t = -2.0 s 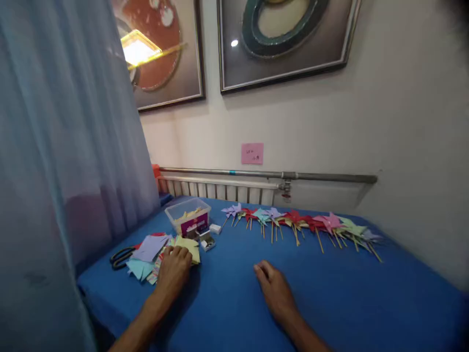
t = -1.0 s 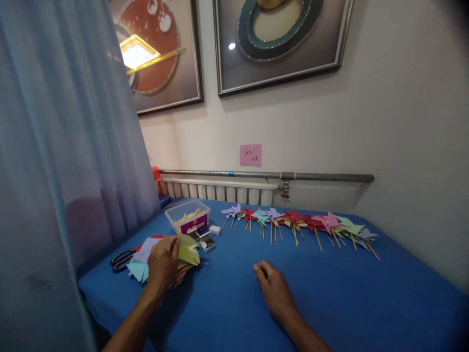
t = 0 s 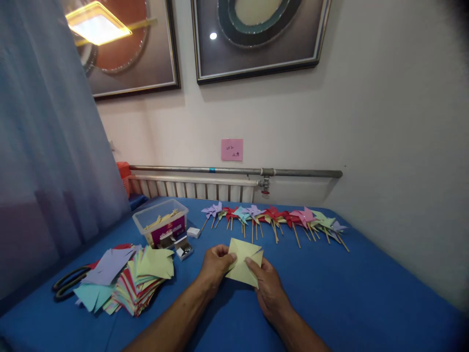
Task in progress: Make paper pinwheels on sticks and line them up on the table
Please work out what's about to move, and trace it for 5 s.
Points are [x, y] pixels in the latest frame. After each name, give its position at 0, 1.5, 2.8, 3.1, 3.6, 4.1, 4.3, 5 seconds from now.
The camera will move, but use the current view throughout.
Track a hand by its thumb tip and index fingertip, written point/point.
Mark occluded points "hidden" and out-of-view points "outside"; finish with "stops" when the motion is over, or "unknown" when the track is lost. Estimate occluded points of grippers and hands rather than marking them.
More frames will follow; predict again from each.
left hand: [241, 254]/[233, 256] [235, 258]/[245, 260] [238, 257]/[230, 261] [239, 256]/[230, 261] [240, 259]/[230, 262] [238, 265]/[231, 266] stops
right hand: [244, 255]/[243, 251] [245, 253]/[241, 258] [238, 260]/[235, 257] [237, 261]/[235, 258] [236, 259]/[234, 260] [251, 247]/[241, 254] [246, 251]/[243, 257] [239, 260]/[245, 258]

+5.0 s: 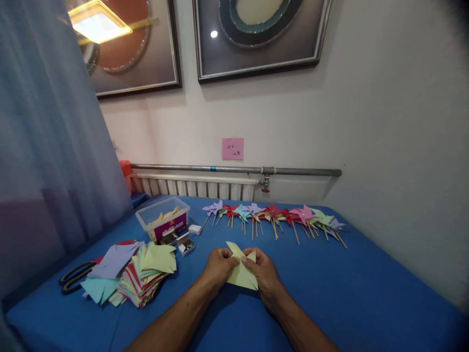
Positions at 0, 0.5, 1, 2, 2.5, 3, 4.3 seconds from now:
pale yellow pinwheel paper: [242, 266] [242, 265] [243, 264] [242, 264] [241, 265] [232, 255] [241, 262]
left hand: [241, 260]/[233, 262] [242, 256]/[234, 262] [242, 254]/[233, 261] [239, 258]/[235, 260] [241, 259]/[235, 260] [230, 249]/[227, 250] unknown
right hand: [240, 255]/[245, 254] [240, 255]/[246, 251] [242, 253]/[247, 251] [239, 253]/[244, 252] [246, 248]/[245, 252] [239, 260]/[241, 239] [241, 254]/[248, 241]

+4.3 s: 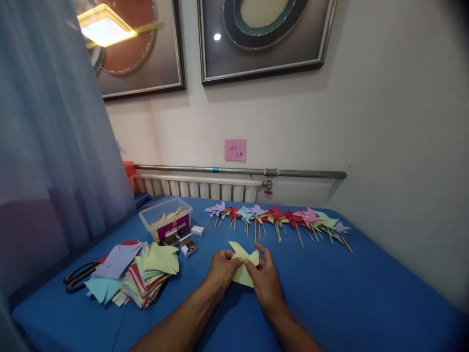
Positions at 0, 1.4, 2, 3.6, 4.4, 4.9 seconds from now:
pale yellow pinwheel paper: [244, 264] [241, 268] [234, 255] [236, 254] [239, 254] [244, 262]
right hand: [244, 256]/[252, 243] [243, 261]/[244, 241] [242, 269]/[239, 248] [244, 258]/[244, 267] [243, 252]/[244, 251] [242, 257]/[241, 258]

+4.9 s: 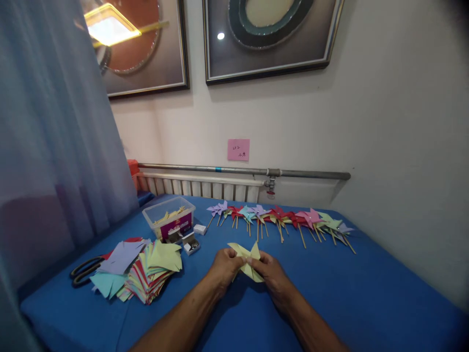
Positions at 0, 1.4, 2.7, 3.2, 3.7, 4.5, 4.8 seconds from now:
left hand: [249, 258]/[243, 261] [247, 260]/[243, 263] [248, 259]/[240, 262] [193, 240]/[193, 243] stops

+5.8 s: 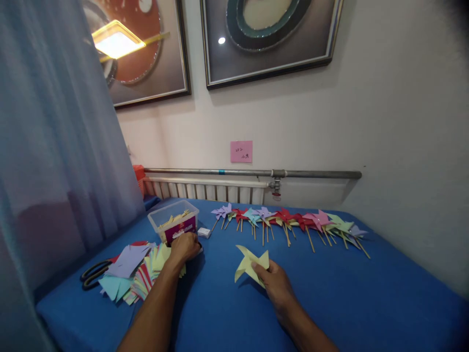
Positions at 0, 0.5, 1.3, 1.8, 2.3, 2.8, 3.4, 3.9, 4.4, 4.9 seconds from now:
left hand: [195, 246]/[196, 246] [220, 253]/[222, 255] [223, 265]/[230, 267] [219, 265]/[225, 267] [219, 263]/[223, 264] [221, 265]/[229, 266] [223, 261]/[227, 264] stops

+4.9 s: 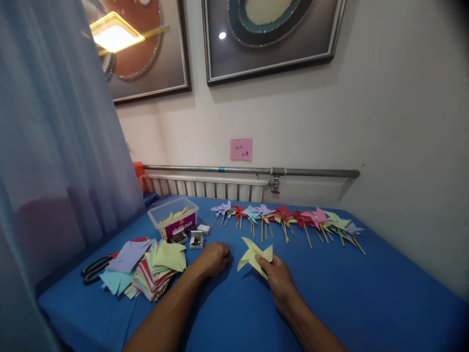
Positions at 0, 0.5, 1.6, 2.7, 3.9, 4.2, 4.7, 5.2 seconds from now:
small metal thumbtack: [232, 263] [244, 242] [248, 258] hidden hidden hidden hidden hidden
left hand: [225, 259]/[228, 262] [244, 251]/[244, 253] [247, 257]/[248, 260] [246, 257]/[247, 258] [250, 260]/[244, 260] [250, 257]/[244, 260] [250, 255]/[243, 257] [251, 259]/[248, 261]

